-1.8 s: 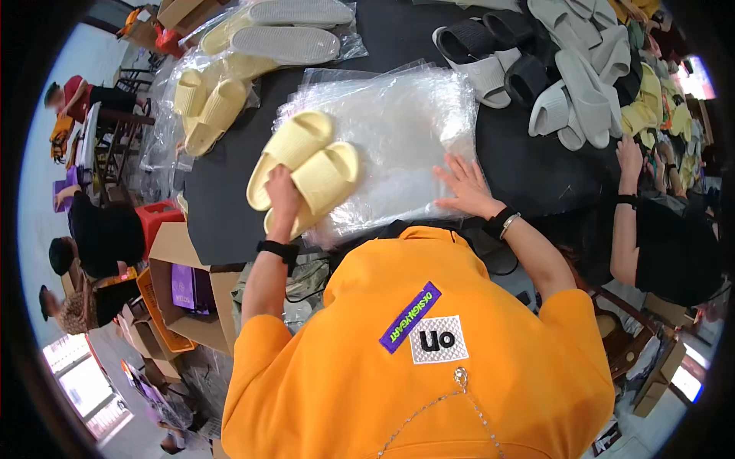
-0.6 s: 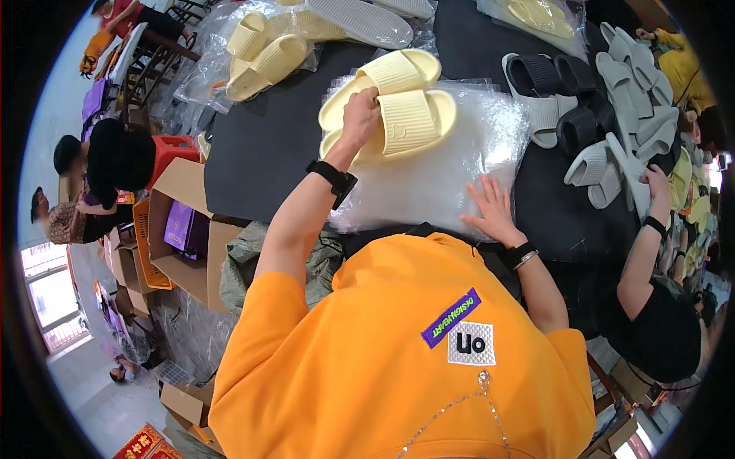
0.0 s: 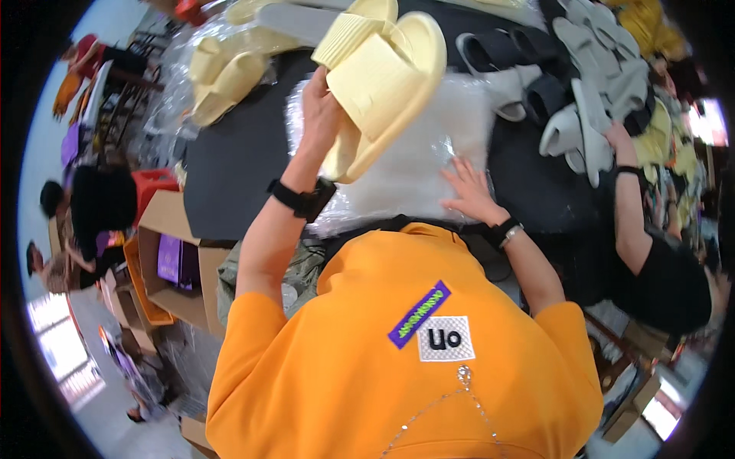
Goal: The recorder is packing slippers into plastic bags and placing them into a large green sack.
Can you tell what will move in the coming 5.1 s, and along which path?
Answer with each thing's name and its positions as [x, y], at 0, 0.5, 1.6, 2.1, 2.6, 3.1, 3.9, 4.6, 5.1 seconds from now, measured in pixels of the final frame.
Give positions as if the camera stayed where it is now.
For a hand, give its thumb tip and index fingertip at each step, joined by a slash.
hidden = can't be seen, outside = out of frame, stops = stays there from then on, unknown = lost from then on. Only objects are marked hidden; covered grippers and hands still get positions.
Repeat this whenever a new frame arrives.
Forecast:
pair of yellow slippers: [377, 80] [399, 127] [550, 81] [546, 97] stops
pair of yellow slippers: [224, 80] [224, 80] [224, 80] [224, 80] [224, 80] [224, 80] [224, 80] [216, 90] [387, 93]
clear plastic bag: [207, 90] [207, 90] [207, 90] [207, 90] [207, 90] [207, 90] [211, 91] [194, 92] [357, 77]
left hand: [351, 75]/[351, 67] [384, 135]/[390, 128] [373, 182]/[377, 163] [345, 150]/[328, 124] [327, 142]/[299, 129] [340, 141]/[359, 115] [195, 125]/[196, 132] [142, 76]/[146, 71] [200, 11]/[219, 2]
right hand: [444, 203]/[444, 171] [469, 157]/[467, 142] [570, 124]/[583, 121] [482, 160]/[495, 144] [465, 167]/[498, 140] [436, 160]/[442, 121] [426, 179]/[432, 125] [424, 177]/[426, 127] [456, 106]/[451, 96]

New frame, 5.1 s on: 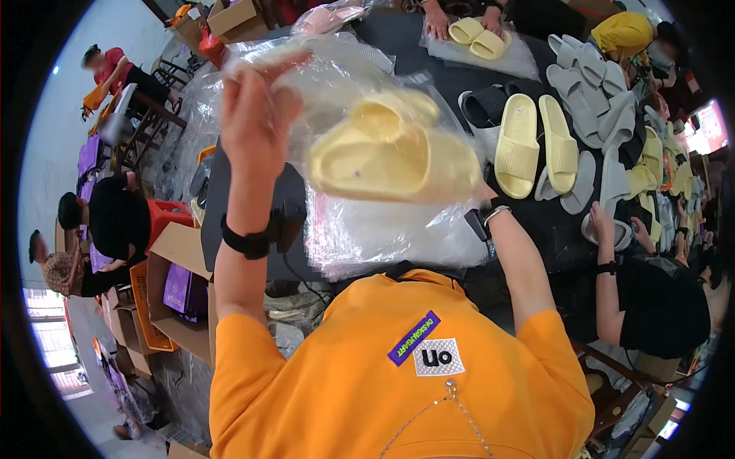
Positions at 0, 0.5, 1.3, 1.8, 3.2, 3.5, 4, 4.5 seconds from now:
pair of yellow slippers: [393, 151] [418, 212] [402, 216] [396, 203] [328, 205] [262, 207] [412, 187] [369, 151]
clear plastic bag: [367, 138] [402, 213] [393, 215] [396, 203] [387, 207] [394, 203] [397, 219] [405, 203]
left hand: [248, 73]/[263, 69] [351, 226]/[366, 224] [400, 220]/[403, 208] [389, 208]/[396, 196] [317, 214]/[317, 201] [247, 211]/[246, 205] [408, 186]/[413, 176] [371, 150]/[369, 143]
right hand: [455, 161]/[450, 152] [467, 176]/[458, 176] [447, 205]/[442, 200] [461, 197]/[451, 203] [469, 231]/[471, 217] [471, 236]/[473, 218] [450, 240]/[450, 224] [449, 243]/[448, 240]

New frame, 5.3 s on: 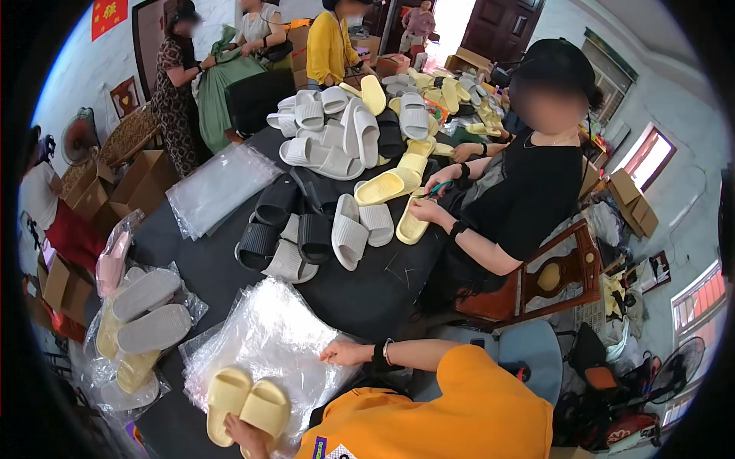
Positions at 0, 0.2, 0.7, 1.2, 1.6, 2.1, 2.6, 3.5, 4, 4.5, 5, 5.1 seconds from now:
pair of yellow slippers: [248, 411] [214, 425] [261, 372] [260, 371] [261, 367] [270, 375] [257, 390] [259, 385] [264, 382] [276, 381] [285, 363] [286, 356]
left hand: [249, 417]/[236, 411] [216, 430]/[208, 427] [261, 380]/[252, 374] [264, 376]/[257, 369] [265, 372]/[259, 366] [275, 376]/[269, 371] [263, 391]/[255, 386] [265, 380]/[257, 375] [269, 377]/[262, 374] [282, 387]/[274, 376] [283, 373]/[282, 361] [283, 370]/[282, 356]
right hand: [330, 362]/[321, 359] [331, 362]/[323, 357] [337, 359]/[328, 357] [336, 360]/[324, 351] [336, 372]/[320, 361] [338, 371]/[322, 359] [337, 367]/[324, 357] [324, 338]/[317, 334] [340, 333]/[332, 329] [321, 327]/[317, 322] [329, 371]/[306, 353] [327, 367]/[304, 346]

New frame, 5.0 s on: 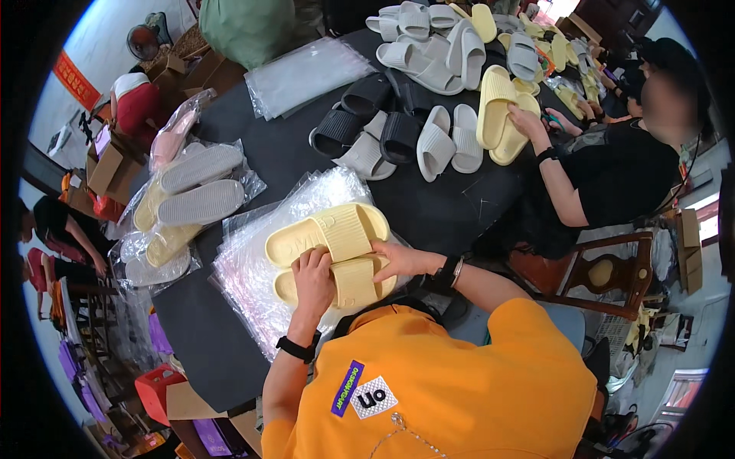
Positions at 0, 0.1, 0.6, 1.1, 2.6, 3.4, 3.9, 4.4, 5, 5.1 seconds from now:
pair of yellow slippers: [333, 257] [337, 250] [365, 180] [432, 106] [435, 118] stops
left hand: [327, 269]/[331, 255] [327, 265]/[332, 249] [310, 288]/[293, 268] [326, 294]/[314, 277] [263, 303]/[242, 311] [285, 232]/[261, 200] [284, 247]/[270, 230] [296, 229]/[283, 212] [295, 230]/[278, 206] [304, 235]/[289, 211]
right hand: [374, 279]/[358, 254] [374, 274]/[358, 246] [409, 198]/[400, 173] [412, 155]/[430, 134] [371, 241]/[371, 207] [372, 243]/[372, 208] [375, 243]/[378, 208] [371, 231]/[372, 200] [369, 231]/[368, 193] [368, 250]/[350, 224]

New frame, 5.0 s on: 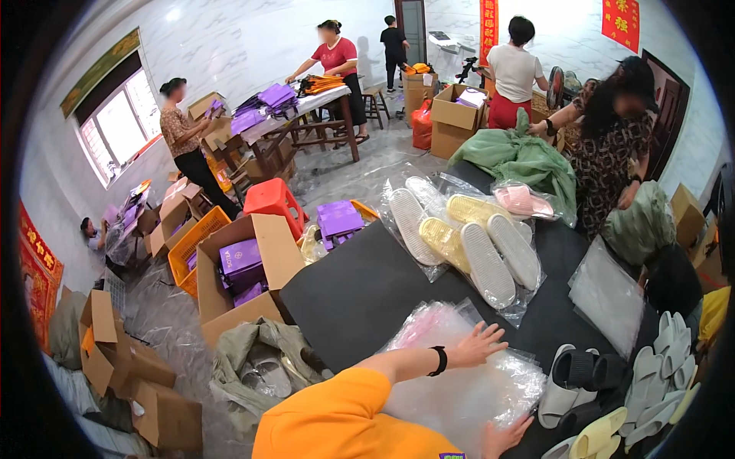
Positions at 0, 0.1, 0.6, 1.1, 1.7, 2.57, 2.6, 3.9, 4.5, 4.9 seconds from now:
left hand: [484, 363]/[504, 344] [482, 374]/[503, 357] [418, 406]/[434, 381] [421, 404]/[435, 380] [421, 402]/[435, 378] [415, 386]/[419, 363] [415, 386]/[419, 363] [419, 382]/[426, 369] [449, 277]/[445, 263] [447, 248]/[440, 248]
right hand: [491, 424]/[526, 414] [475, 430]/[498, 412] [440, 439]/[470, 418] [440, 438]/[474, 415] [446, 433]/[474, 412] [458, 432]/[478, 410] [456, 433]/[478, 410] [449, 433]/[471, 417] [464, 432]/[474, 422] [462, 432]/[469, 424]

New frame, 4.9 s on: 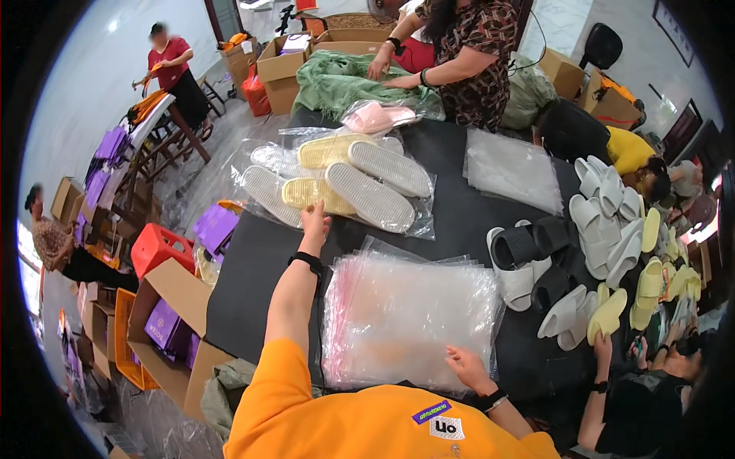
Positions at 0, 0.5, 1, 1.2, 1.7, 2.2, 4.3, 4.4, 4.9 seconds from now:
pair of light grey slippers: [379, 182] [406, 196] [406, 287] [402, 302] [410, 333] [409, 333] [409, 328] [410, 328] [378, 327]
clear plastic bag: [379, 187] [401, 195] [392, 278] [396, 300] [410, 338] [407, 336] [410, 334] stops
left hand: [321, 201]/[315, 204] [369, 162]/[373, 163] [345, 224]/[361, 220] [319, 222]/[324, 214] [352, 306]/[347, 289] [346, 305]/[341, 291] [388, 325]/[396, 306] [397, 337]/[409, 318] [369, 330]/[380, 318]
right hand: [448, 360]/[449, 349] [441, 350]/[446, 330] [446, 335]/[451, 309] [476, 321]/[469, 309] [472, 328]/[472, 321] [464, 341]/[466, 336] [459, 346]/[463, 334] [459, 346]/[461, 334] [483, 338]/[483, 330]

